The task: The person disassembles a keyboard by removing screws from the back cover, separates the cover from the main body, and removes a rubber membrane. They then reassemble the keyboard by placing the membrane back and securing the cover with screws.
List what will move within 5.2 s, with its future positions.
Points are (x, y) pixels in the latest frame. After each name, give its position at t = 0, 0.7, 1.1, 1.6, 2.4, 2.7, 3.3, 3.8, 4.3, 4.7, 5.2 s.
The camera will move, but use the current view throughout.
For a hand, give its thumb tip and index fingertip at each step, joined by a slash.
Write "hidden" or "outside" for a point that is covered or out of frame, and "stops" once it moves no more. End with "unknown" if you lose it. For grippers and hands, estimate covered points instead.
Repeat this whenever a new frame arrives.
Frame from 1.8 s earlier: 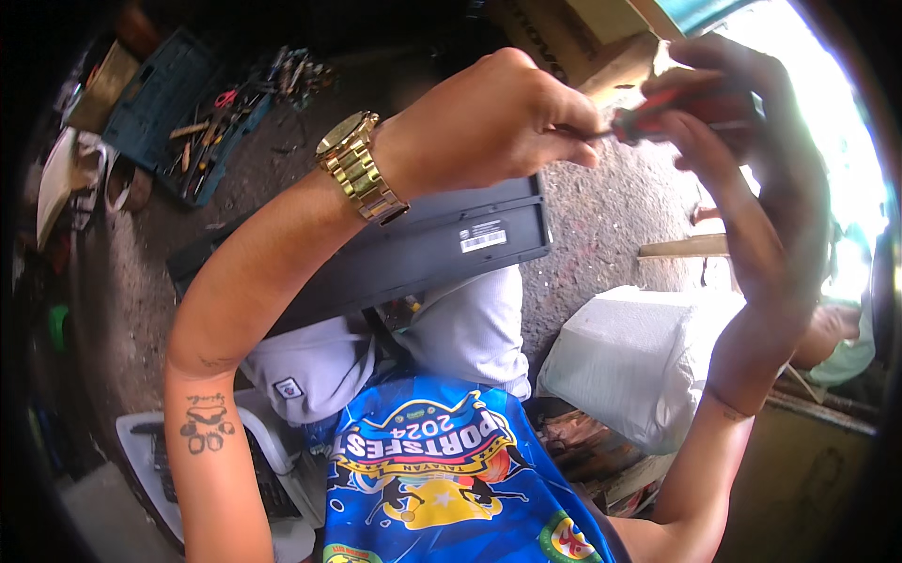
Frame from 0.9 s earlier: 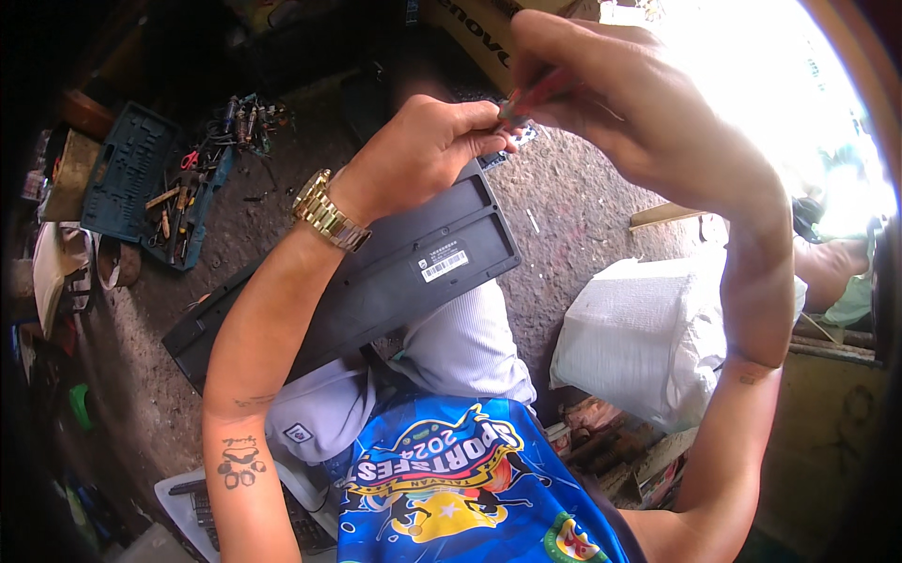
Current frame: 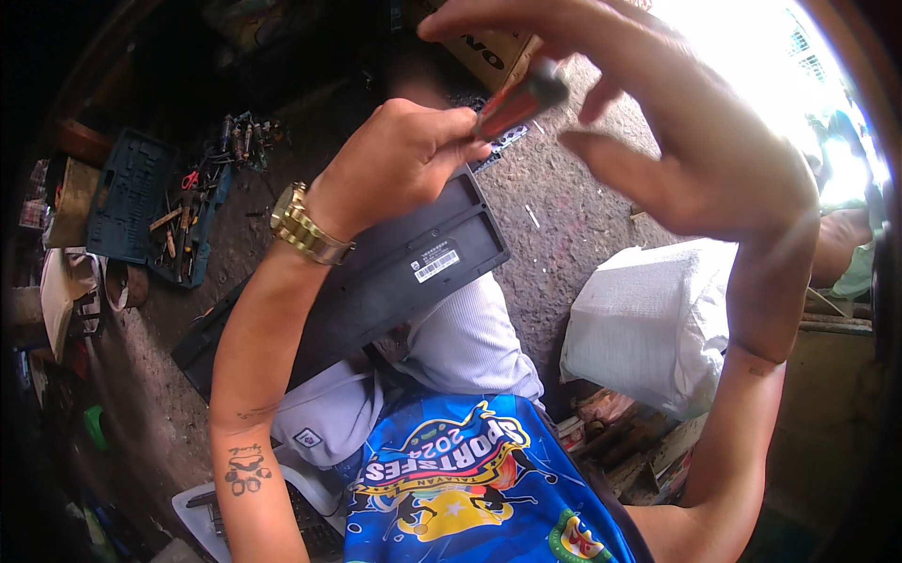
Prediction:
red-handled screwdriver: (510, 107) (560, 176) (573, 180) (571, 189) (610, 188) (602, 221) (601, 268) (609, 274) (602, 266) (652, 281) (611, 288)
left hand: (495, 146)/(480, 130) (519, 214)/(521, 198) (530, 213)/(536, 201) (530, 217)/(528, 196) (563, 237)/(571, 212) (565, 257)/(569, 236) (560, 267)/(561, 256) (564, 277)/(571, 255) (559, 278)/(559, 258) (375, 134)/(361, 47) (369, 353)/(348, 241)
right hand: (539, 129)/(468, 61) (569, 197)/(551, 134) (586, 200)/(623, 176) (601, 218)/(584, 164) (633, 210)/(628, 128) (631, 242)/(628, 184) (628, 309)/(611, 280) (641, 305)/(631, 257) (638, 299)/(627, 239) (629, 289)/(645, 274) (552, 280)/(556, 276)

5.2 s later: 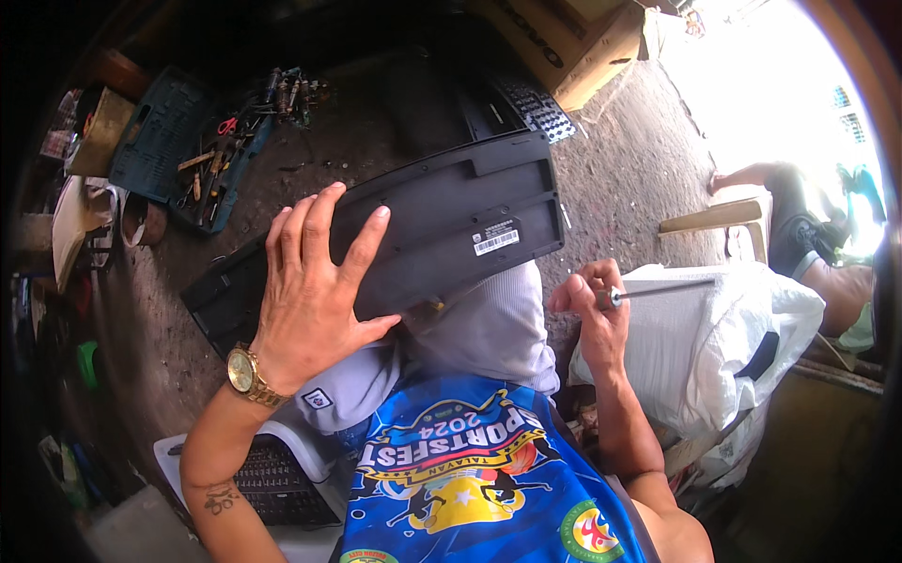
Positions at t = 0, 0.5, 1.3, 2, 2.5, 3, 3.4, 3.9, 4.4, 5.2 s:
red-handled screwdriver: (627, 296) (694, 292) (567, 202) (613, 201) (509, 309) (396, 331) (472, 118) (584, 262) (481, 186) (622, 191)
black keyboard back cover: (388, 242) (446, 382) (414, 364) (417, 355) (381, 369) (378, 385) (315, 187) (393, 274) (395, 268) (351, 294)
rubber membrane with white domes: hidden (416, 348) (403, 376) (404, 376) (392, 378) (393, 384) (326, 191) (392, 281) (395, 274) (353, 299)
small orange circuit board: hidden (250, 452) (315, 425) (315, 429) (320, 419) (331, 428) outside (494, 178) hidden hidden
left hand: (384, 320)/(387, 204) (416, 433)/(437, 394) (429, 427)/(448, 397) (432, 431)/(449, 400) (462, 398)/(467, 357) (389, 444)/(393, 428) (291, 365)/(300, 310) (297, 287)/(312, 281) (447, 254)/(408, 190) (447, 245)/(401, 186)
right hand: (573, 278)/(576, 276) (663, 252)/(656, 246) (526, 247)/(520, 225) (613, 176)/(606, 176) (504, 336)/(489, 309) (407, 352)/(402, 326) (416, 165)/(416, 155) (548, 266)/(559, 231) (500, 210)/(487, 168) (585, 198)/(591, 207)

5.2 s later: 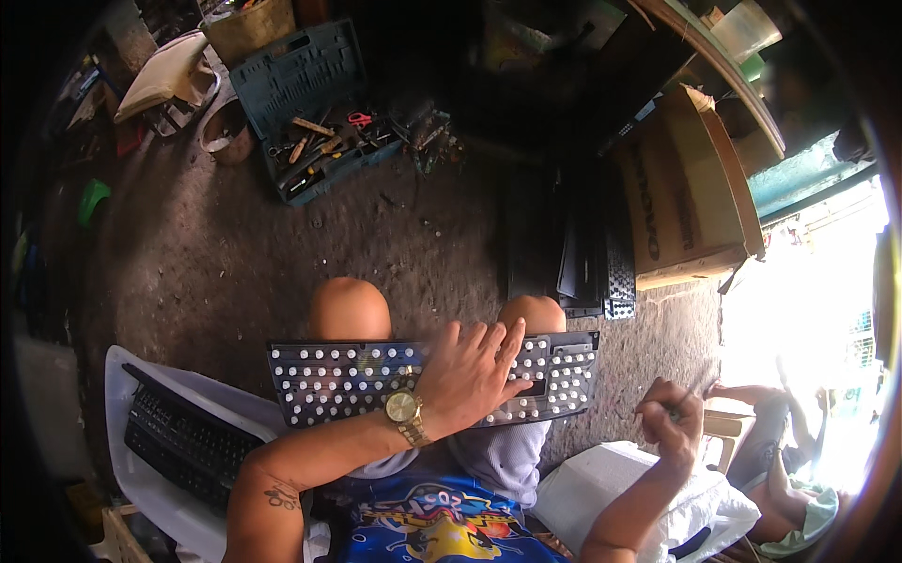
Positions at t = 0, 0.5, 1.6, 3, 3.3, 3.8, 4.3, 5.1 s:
red-handled screwdriver: (672, 411) (640, 230) (613, 373) (603, 388) (517, 403) (488, 418) (487, 425) (510, 386)
black keyboard back cover: (430, 380) (445, 383) (471, 383) (498, 396) (480, 398) (459, 390) (457, 392) (465, 399)
rubber membrane with white domes: (427, 383) (446, 389) (474, 389) (477, 373) (467, 369) (465, 378) (462, 365) (479, 382)
clear plastic circuit sheet: hidden hidden hidden (532, 406) (545, 392) (524, 386) (492, 389) (543, 393)
left hand: (525, 382)/(520, 320) (442, 447)/(463, 379) (396, 434)/(413, 380) (475, 354)/(473, 352) (474, 346)/(473, 344) (477, 334)/(480, 320) (466, 303)/(455, 306) (470, 363)/(468, 344)
right hand: (649, 407)/(646, 411) (605, 256)/(598, 233) (591, 387)/(600, 366) (577, 407)/(612, 379) (504, 415)/(513, 399) (491, 432)/(495, 386) (492, 434)/(495, 392) (483, 404)/(502, 391)

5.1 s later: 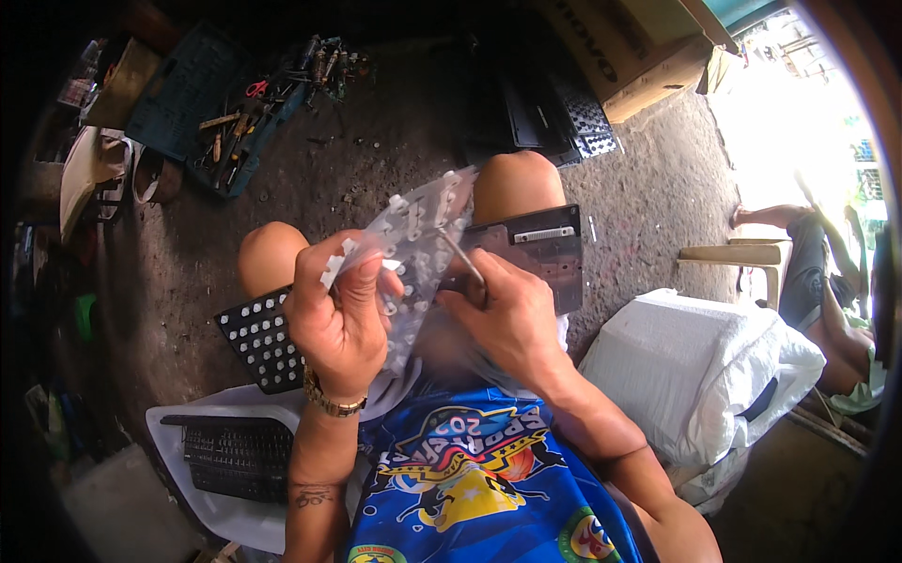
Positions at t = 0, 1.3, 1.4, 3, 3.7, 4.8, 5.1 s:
red-handled screwdriver: (468, 266) (413, 293) (411, 293) (479, 381) (640, 297) (700, 229) (723, 275)
black keyboard back cover: (430, 298) (406, 303) (402, 303) (440, 303) (451, 287) (425, 289) (527, 248)
rubber membrane with white domes: (395, 274) (329, 287) (323, 288) hidden hidden hidden hidden
clear plastic circuit sheet: (521, 260) (506, 269) (507, 270) (481, 295) (509, 291) (452, 282) (582, 299)
left hand: (372, 257)/(362, 236) (369, 323)/(288, 296) (352, 315)/(282, 291) unknown
right hand: (445, 298)/(461, 275) (414, 319)/(419, 280) (414, 316)/(419, 278) (473, 386)/(465, 348) (621, 286)/(626, 268) (661, 211)/(655, 204) (709, 256)/(722, 241)

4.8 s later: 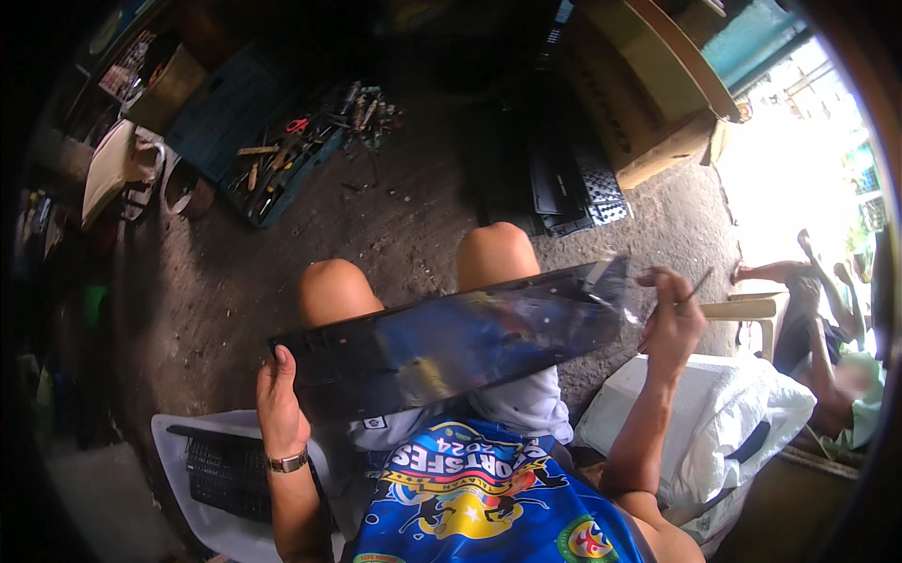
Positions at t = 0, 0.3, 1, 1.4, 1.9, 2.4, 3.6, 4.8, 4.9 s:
red-handled screwdriver: (691, 296) (710, 335) (633, 290) (626, 283) (696, 334) hidden (471, 204) (629, 132) (594, 135)
black keyboard back cover: (451, 342) (509, 316) (483, 317) (502, 307) (539, 242) (584, 149) (551, 173) stops
clear plastic circuit sheet: (472, 338) (583, 358) (608, 354) (536, 342) (619, 352) (605, 287) (350, 251) (346, 239) (371, 228)
left hand: (278, 349)/(291, 350) (296, 295)/(332, 289) (296, 315)/(313, 308) (393, 305)/(399, 278) (453, 95)/(458, 105) (600, 41)/(573, 31) (336, 227)/(340, 224) (342, 226)/(334, 207) (376, 238)/(367, 216)
right hand: (657, 280)/(652, 274) (698, 319)/(711, 304) (615, 288)/(636, 261) (625, 301)/(632, 295) (711, 319)/(700, 301) (662, 254)/(646, 260) (456, 267)/(457, 254) (599, 138)/(594, 135) (578, 146)/(578, 139)

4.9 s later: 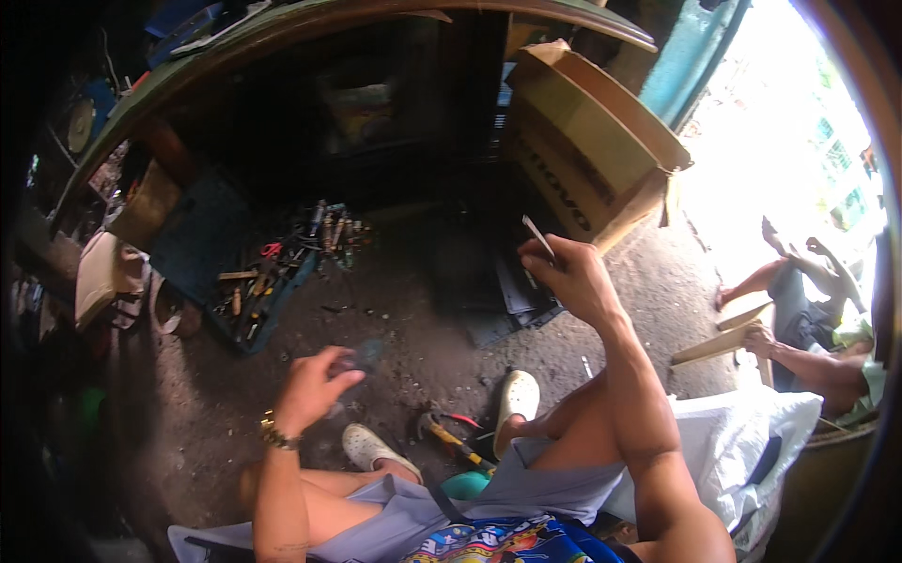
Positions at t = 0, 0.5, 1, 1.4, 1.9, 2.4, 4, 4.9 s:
red-handled screwdriver: (544, 245) (554, 266) (562, 283) (528, 293) (495, 333) (473, 358) (470, 357) (756, 325)
clear plastic circuit sheet: (352, 369) (434, 210) (366, 114) hidden hidden hidden hidden hidden
complete black keyboard: hidden hidden hidden hidden outside outside hidden (348, 331)
left hand: (358, 377)/(348, 355) (400, 163)/(395, 170) (333, 108)/(309, 113) (299, 285)/(298, 268) outside outside unknown
right hand: (530, 262)/(530, 252) (552, 290)/(552, 272) (552, 303)/(547, 276) (538, 319)/(531, 289) (534, 403)/(514, 397) (494, 361)/(478, 347) (490, 366)/(487, 357) (722, 378)/(735, 315)

